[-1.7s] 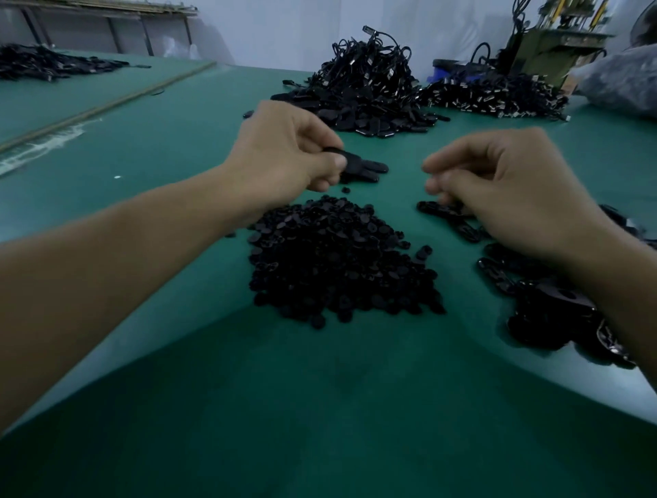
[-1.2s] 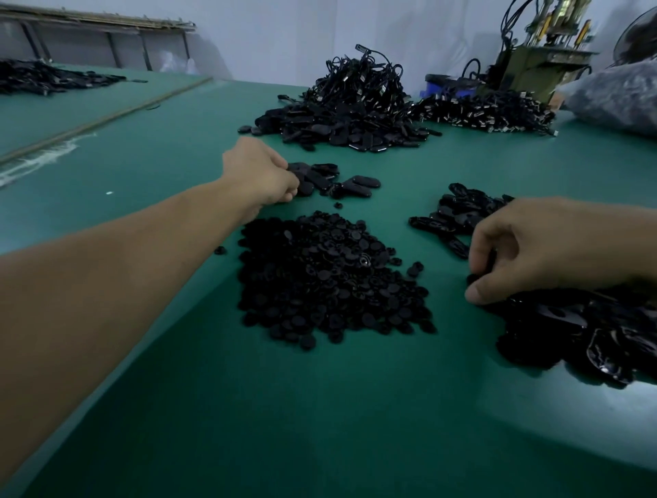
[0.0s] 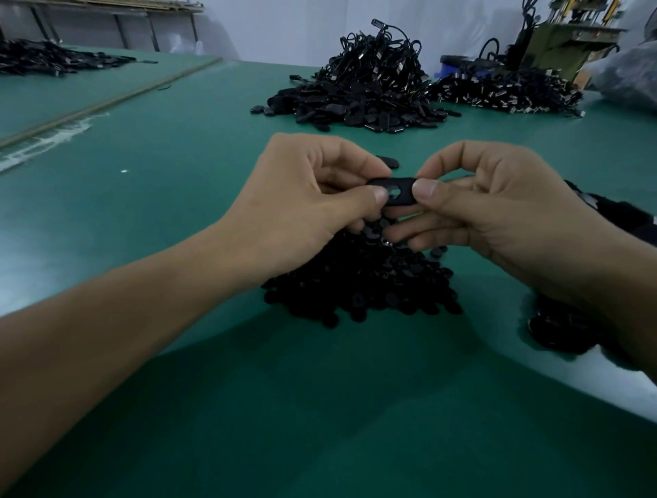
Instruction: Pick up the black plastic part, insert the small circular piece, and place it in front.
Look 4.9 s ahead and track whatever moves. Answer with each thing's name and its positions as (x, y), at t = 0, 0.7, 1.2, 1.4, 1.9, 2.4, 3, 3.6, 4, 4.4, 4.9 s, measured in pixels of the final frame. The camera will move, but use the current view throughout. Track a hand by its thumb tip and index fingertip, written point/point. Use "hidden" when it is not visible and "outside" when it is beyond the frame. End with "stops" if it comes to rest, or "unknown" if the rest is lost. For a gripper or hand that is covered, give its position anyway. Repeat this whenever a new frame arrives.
black oval plastic shell: (394, 191) (360, 186) (366, 191) (369, 194) (377, 195) (389, 198) (391, 196) (363, 194) (378, 190) (380, 187) (384, 193)
left hand: (377, 199)/(384, 184) (347, 181)/(355, 169) (352, 186)/(360, 173) (356, 191)/(361, 178) (365, 200)/(369, 185) (377, 206)/(385, 187) (387, 211)/(401, 192) (363, 201)/(372, 186) (375, 205)/(379, 186) (382, 204)/(379, 181) (383, 209)/(382, 187)
right hand: (408, 185)/(417, 183) (387, 249)/(388, 257) (395, 230)/(397, 235) (404, 204)/(407, 207) (398, 211)/(400, 198) (394, 198)/(410, 179) (394, 199)/(436, 198) (389, 200)/(383, 188) (386, 207)/(390, 194) (390, 200)/(400, 195) (394, 202)/(404, 201)

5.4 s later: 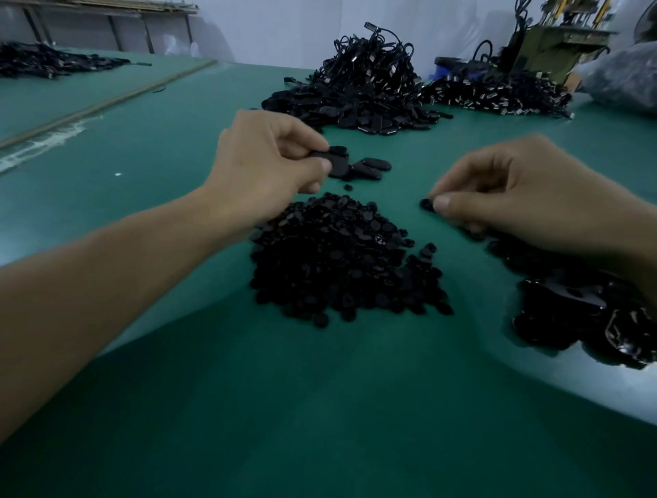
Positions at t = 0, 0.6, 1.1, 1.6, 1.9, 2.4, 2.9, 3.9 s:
black oval plastic shell: (328, 163) (312, 165) hidden hidden hidden hidden hidden hidden
black oval plastic shell: hidden hidden hidden (401, 190) (388, 204) (374, 195) (353, 181) (359, 193)
left hand: (327, 167)/(324, 156) (311, 154)/(308, 150) (337, 161)/(336, 159) (394, 177)/(383, 197) (375, 206)/(378, 200) (358, 206)/(363, 185) (343, 179)/(343, 170) (346, 196)/(352, 180)
right hand: (427, 204)/(429, 206) (484, 302)/(475, 267) (453, 224)/(467, 218) (384, 201)/(417, 189) (381, 214)/(402, 202) (389, 201)/(386, 183) (379, 246)/(385, 246) (384, 211)/(387, 226)

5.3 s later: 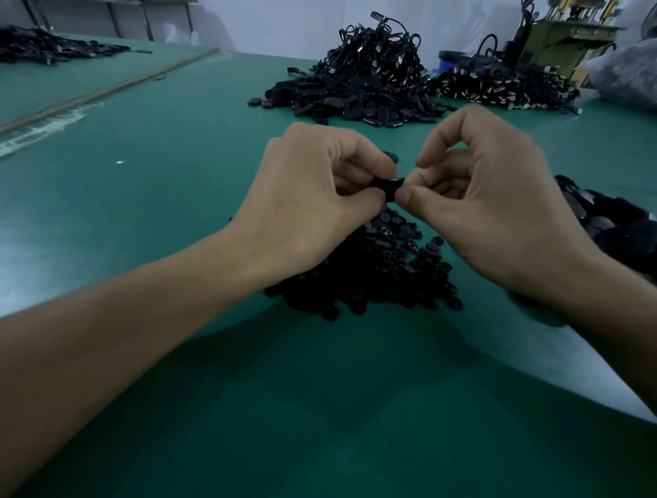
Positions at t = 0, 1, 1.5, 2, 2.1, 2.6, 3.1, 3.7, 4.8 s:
black oval plastic shell: (389, 188) (379, 177) (389, 179) (373, 160) (342, 151) (319, 158) hidden hidden hidden
black oval plastic shell: (476, 250) (476, 250) (476, 250) (476, 250) (476, 250) (480, 226) (427, 197) (409, 195) (366, 174)
left hand: (378, 198)/(398, 178) (381, 197)/(381, 167) (386, 188)/(387, 164) (365, 162)/(365, 147) (339, 154)/(336, 144) (318, 150)/(317, 144) (370, 156)/(372, 159) (403, 180)/(406, 166) (356, 174)/(358, 165)
right hand: (391, 189)/(422, 163) (393, 187)/(390, 177) (397, 184)/(406, 184) (428, 185)/(414, 172) (440, 221)/(441, 214) (462, 205)/(445, 203) (431, 194)/(433, 181) (414, 174)/(405, 159) (403, 202)/(411, 207)

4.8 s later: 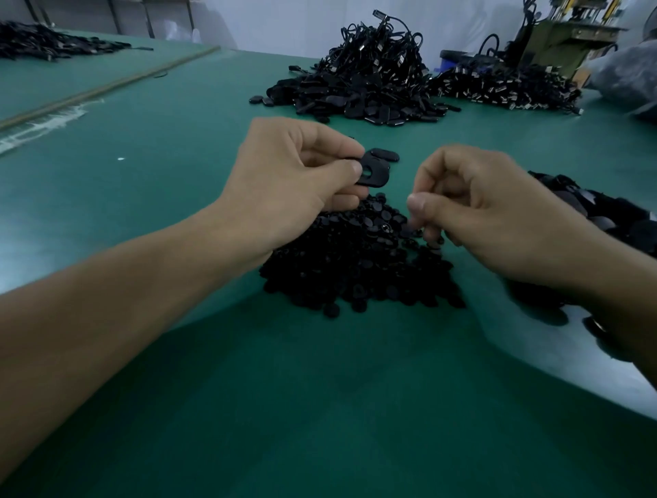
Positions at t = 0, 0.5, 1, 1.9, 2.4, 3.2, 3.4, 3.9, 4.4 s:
black oval plastic shell: (368, 171) (379, 177) (395, 181) (386, 167) (372, 169) (381, 185) (381, 178) (385, 182) (396, 183)
left hand: (357, 171)/(360, 162) (367, 181)/(373, 168) (384, 186)/(390, 168) (393, 186)/(399, 152) (382, 186)/(390, 158) (389, 194)/(389, 167) (382, 198)/(382, 167) (387, 196)/(390, 171) (392, 190)/(400, 171)
right hand: (405, 200)/(412, 205) (405, 193)/(404, 178) (403, 178)/(412, 157) (403, 178)/(460, 172) (391, 191)/(418, 198) (396, 179)/(398, 164) (393, 193)/(392, 183) (395, 192)/(400, 190) (410, 191)/(402, 184)

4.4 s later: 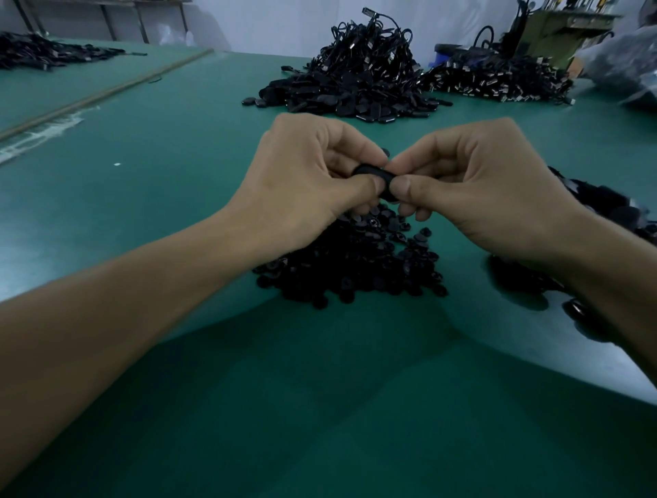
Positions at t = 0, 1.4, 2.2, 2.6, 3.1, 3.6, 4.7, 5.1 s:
black oval plastic shell: hidden (453, 203) (391, 178) (392, 188) (365, 163) (363, 165) (379, 174) (381, 172)
left hand: (377, 186)/(382, 168) (358, 146)/(361, 140) (374, 186)/(378, 169) (394, 174)/(383, 176) (356, 157)/(352, 148) (352, 177)/(356, 158) (376, 184)/(385, 165) (377, 184)/(385, 164)
right hand: (394, 186)/(385, 180) (437, 219)/(437, 208) (412, 177)/(414, 173) (394, 171)/(378, 150) (388, 235)/(398, 239) (399, 180)/(395, 183) (388, 176)/(391, 172) (389, 175)/(398, 166)

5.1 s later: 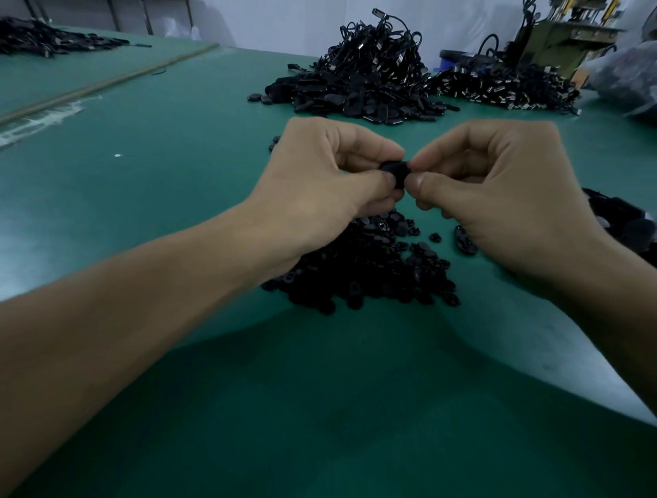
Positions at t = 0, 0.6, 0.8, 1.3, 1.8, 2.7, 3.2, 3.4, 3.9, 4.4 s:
black oval plastic shell: (394, 174) (377, 169) (382, 176) (388, 175) (396, 177) (329, 152) (318, 150) hidden hidden hidden
black oval plastic shell: hidden hidden hidden hidden hidden hidden (462, 215) (443, 203) (407, 182) (382, 174)
left hand: (390, 186)/(399, 166) (382, 177)/(387, 162) (384, 183)/(395, 169) (389, 193)/(388, 169) (393, 194)/(392, 173) (324, 151)/(318, 143) (311, 136)/(305, 127) (338, 146)/(342, 144) (394, 178)/(397, 165) (367, 168)/(379, 157)
right hand: (402, 178)/(413, 168) (403, 188)/(421, 179) (391, 191)/(406, 183) (398, 188)/(402, 184) (404, 185)/(414, 186) (428, 219)/(448, 227) (473, 201)/(444, 202) (449, 192)/(425, 196) (416, 180)/(417, 156) (392, 247)/(399, 246)

